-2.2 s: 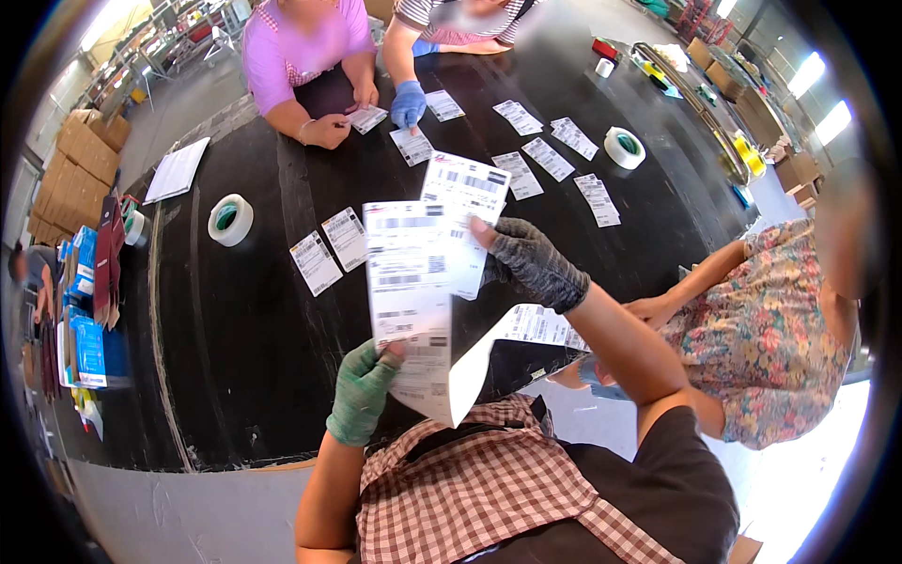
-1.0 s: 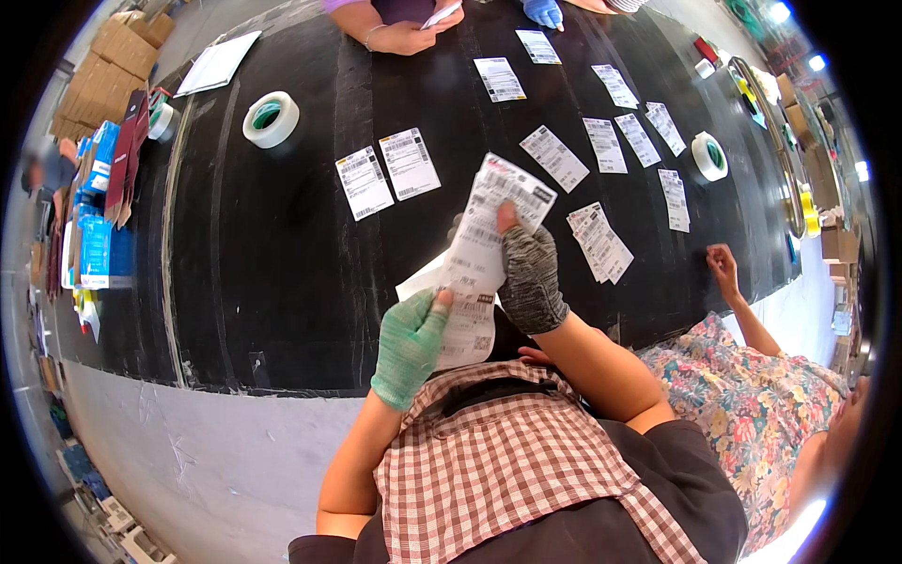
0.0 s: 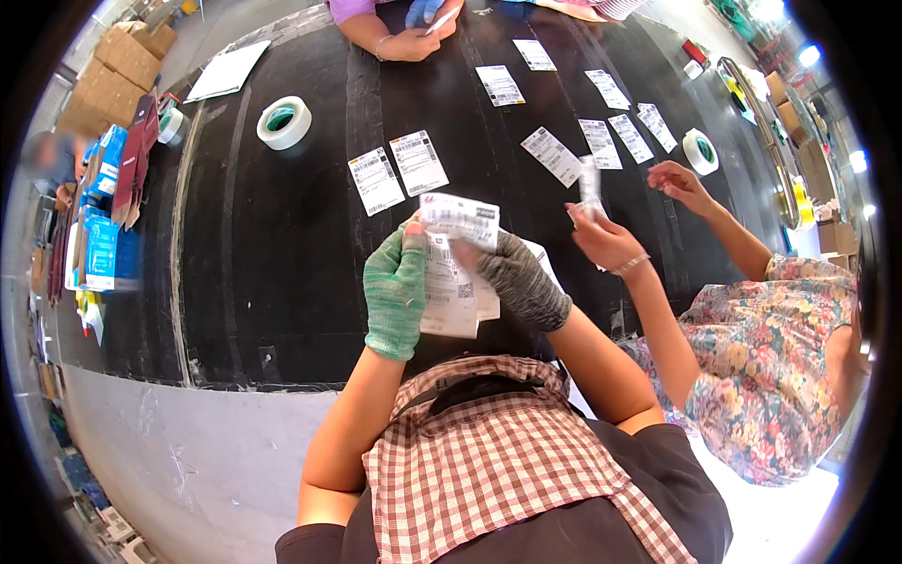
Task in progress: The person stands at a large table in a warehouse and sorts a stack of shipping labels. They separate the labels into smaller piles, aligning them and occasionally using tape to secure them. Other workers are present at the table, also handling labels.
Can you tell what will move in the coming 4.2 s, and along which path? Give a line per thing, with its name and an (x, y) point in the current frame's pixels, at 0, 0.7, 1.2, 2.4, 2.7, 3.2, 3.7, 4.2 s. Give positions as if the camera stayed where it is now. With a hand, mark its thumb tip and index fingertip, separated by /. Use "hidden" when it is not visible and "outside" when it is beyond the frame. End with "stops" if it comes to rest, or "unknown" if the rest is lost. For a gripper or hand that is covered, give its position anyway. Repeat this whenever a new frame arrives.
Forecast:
long strip of shipping labels: (448, 289) (402, 313) (383, 341) (387, 289) (394, 306) (339, 293) (382, 286) (356, 335)
bunch of torn-off shipping labels: (476, 268) (410, 194) (439, 122) (372, 162) (375, 162) (357, 208) (341, 174) (448, 231)
left hand: (415, 230)/(427, 217) (401, 319)/(413, 312) (323, 298)/(352, 296) (375, 275)/(394, 279) (370, 271)/(395, 273) (246, 223)/(285, 197) (362, 272)/(369, 249) (288, 314)/(308, 306)
right hand: (464, 250)/(443, 235) (395, 211)/(384, 203) (444, 111)/(431, 111) (369, 175)/(363, 165) (382, 149)/(375, 144) (342, 206)/(331, 205) (329, 181)/(332, 185) (435, 210)/(435, 211)

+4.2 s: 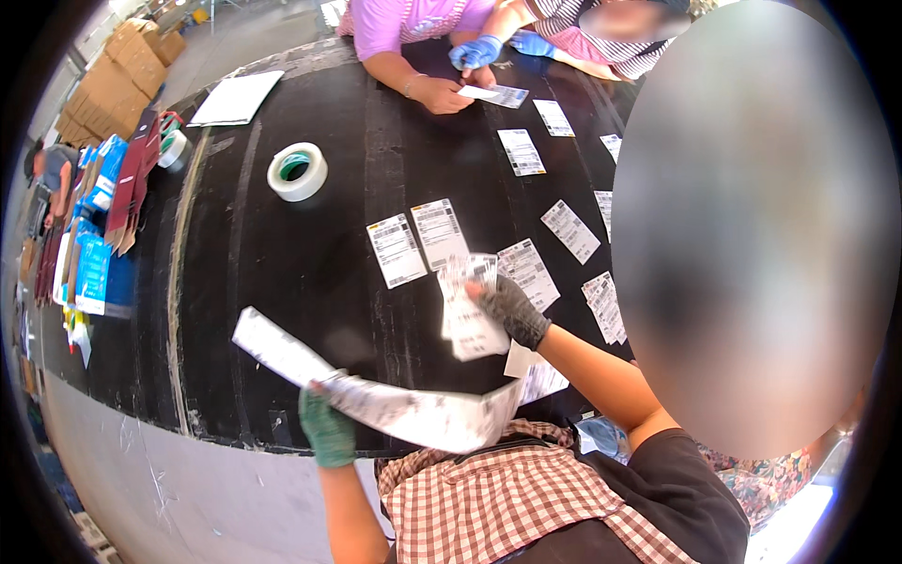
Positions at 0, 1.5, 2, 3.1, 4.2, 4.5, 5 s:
long strip of shipping labels: (381, 405) (361, 365) (350, 325) (387, 446) (417, 348) (421, 353) (422, 355)
bunch of torn-off shipping labels: (472, 307) (579, 250) (528, 265) stops
single white shipping label: hidden hidden hidden (365, 364) (462, 153) (449, 144) (450, 142)
left hand: (311, 383)/(329, 373) (188, 347)/(190, 332) (315, 336)/(324, 341) (350, 411)/(364, 414) (330, 373)/(339, 386) (337, 379)/(344, 391) (337, 381)/(343, 390)
right hand: (463, 287)/(459, 285) (590, 242)/(592, 234) (449, 286)/(422, 283) (383, 319)/(347, 305) (463, 161)/(468, 163) (444, 150)/(435, 158) (440, 148)/(430, 156)

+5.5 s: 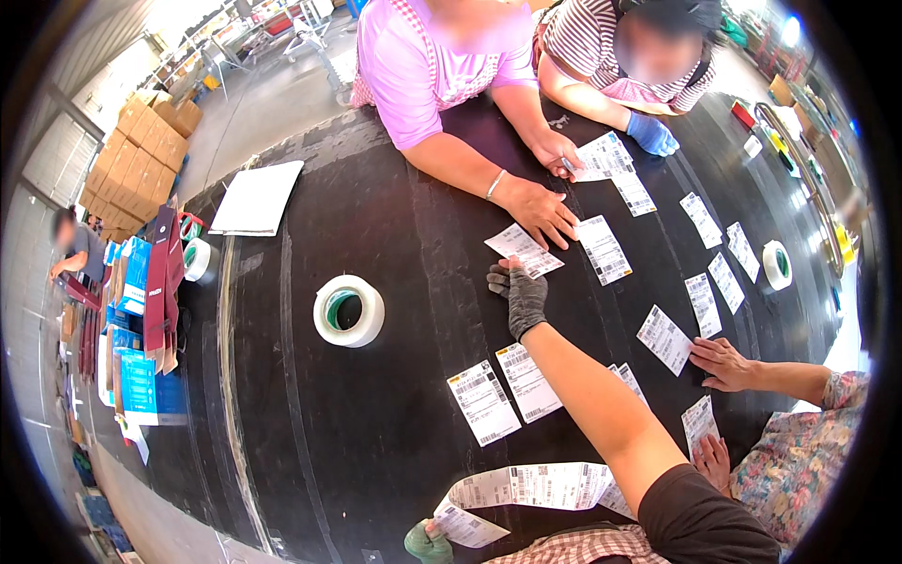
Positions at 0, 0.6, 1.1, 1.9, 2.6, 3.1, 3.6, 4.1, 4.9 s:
long strip of shipping labels: (519, 486) (519, 486) (521, 485) (524, 478) outside outside outside outside outside
single white shipping label: (524, 251) (525, 250) (524, 252) (568, 215) hidden hidden hidden hidden hidden
left hand: (433, 523)/(438, 526) (432, 522)/(438, 526) (433, 522)/(439, 524) (432, 516)/(436, 516) outside outside outside/(315, 535) outside (448, 535)/(451, 534)
right hand: (513, 255)/(502, 263) (515, 254)/(504, 262) (515, 254)/(504, 261) (501, 274)/(499, 276) outside unknown

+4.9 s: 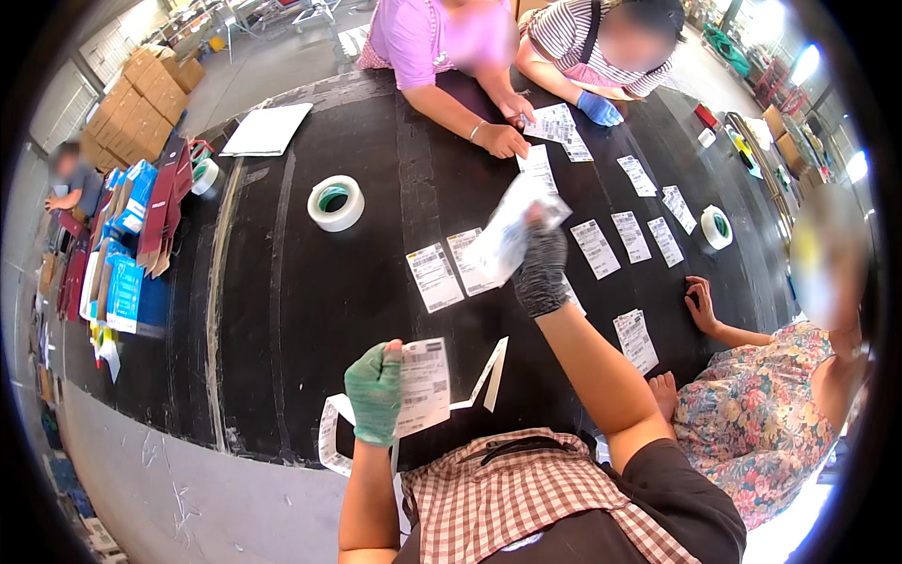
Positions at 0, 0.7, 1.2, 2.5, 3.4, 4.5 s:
long strip of shipping labels: (416, 392) (392, 272) (401, 346) (379, 365) (394, 377) (399, 388)
single white shipping label: (514, 228) (515, 193) stops
single white shipping label: hidden hidden (406, 249) (405, 292) hidden (344, 290)
left hand: (399, 341)/(401, 357) (362, 220)/(378, 247) (402, 307)/(409, 314) (338, 311)/(360, 318) (380, 340)/(389, 346) (385, 352)/(393, 358)
right hand: (515, 214)/(499, 218) (455, 214)/(432, 226) (413, 240)/(398, 249) (416, 283)/(413, 241) (384, 275)/(374, 292) (392, 274)/(379, 288)

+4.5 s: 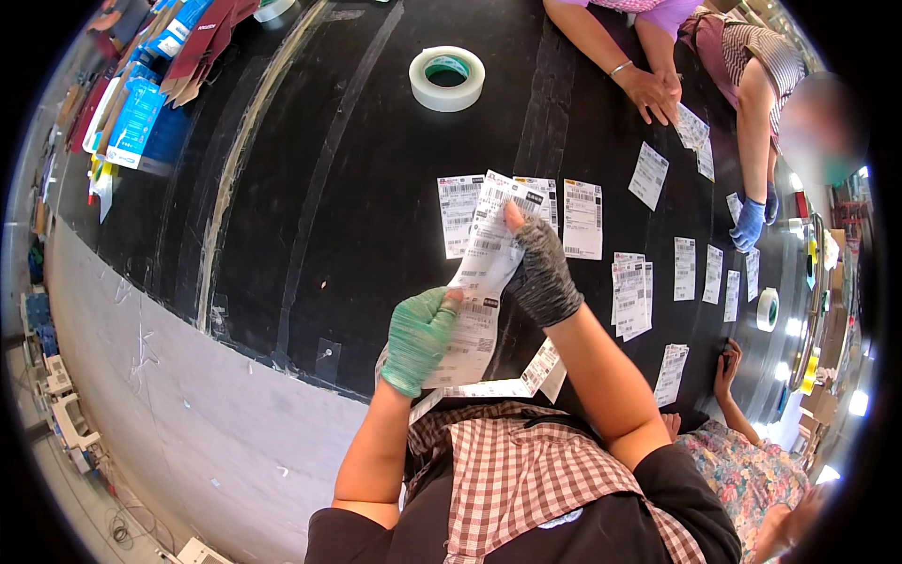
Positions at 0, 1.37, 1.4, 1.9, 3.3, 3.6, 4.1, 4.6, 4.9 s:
long strip of shipping labels: (465, 345) (468, 340) (469, 341) (477, 343) (466, 372) (470, 368) (459, 347) (453, 344) (491, 350)
small stack of shipping labels: (500, 230) (544, 242) (547, 240) (537, 230) (546, 282) (556, 297) (551, 263) (511, 341) (534, 311)
left hand: (461, 293)/(463, 298) (469, 310)/(472, 302) (467, 310)/(470, 306) (459, 294)/(463, 300) (447, 311)/(451, 308) (447, 313)/(451, 316) (411, 281)/(447, 275) (407, 270)/(443, 259) (454, 328)/(469, 306)
right hand: (516, 204)/(486, 209) (530, 206)/(492, 221) (532, 204)/(493, 220) (533, 200)/(495, 209) (517, 221)/(476, 220) (524, 221)/(483, 222) (557, 214)/(531, 215) (485, 298)/(459, 299) (508, 268)/(481, 264)

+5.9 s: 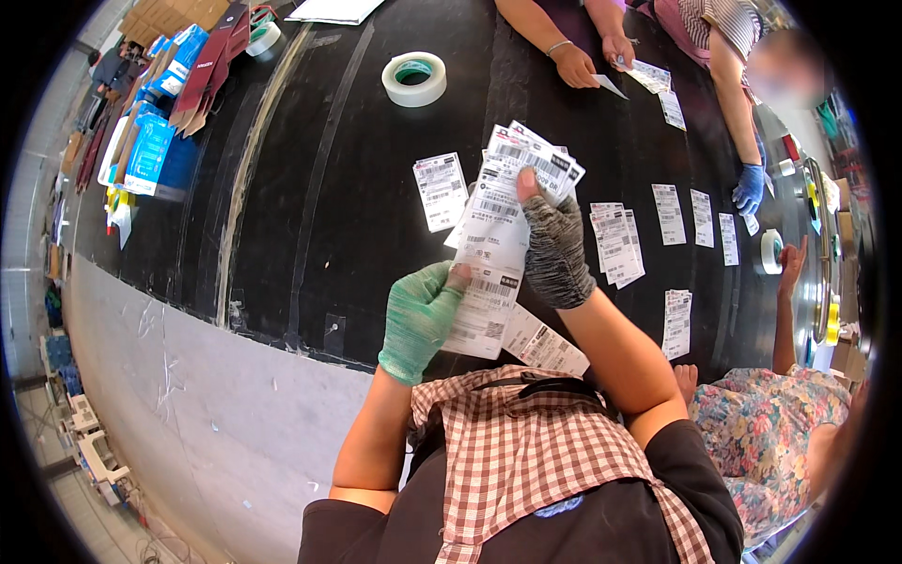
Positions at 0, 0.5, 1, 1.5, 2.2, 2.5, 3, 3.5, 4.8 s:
long strip of shipping labels: (482, 313) (476, 359) (455, 355) (390, 396) (289, 431) (432, 394) (495, 384) (521, 383) (457, 386)
small stack of shipping labels: (519, 186) (612, 160) (514, 319) (540, 258) (561, 263) stops
single white shipping label: hidden hidden hidden hidden hidden hidden (515, 319) (545, 307) (589, 287)
left hand: (467, 266)/(474, 273) (432, 295)/(453, 312) (389, 284)/(422, 275) (246, 340)/(265, 330) (229, 394)/(232, 370) (397, 311)/(409, 329) (472, 362)/(478, 365) (497, 359)/(497, 377) (432, 355)/(430, 354)
right hand: (529, 169)/(500, 170) (621, 141)/(587, 126) (495, 294)/(474, 269) (532, 242)/(532, 220) (466, 359)/(451, 310) (450, 429)/(420, 407) (529, 331)/(495, 318) (565, 302)/(527, 288) (604, 280)/(606, 268)

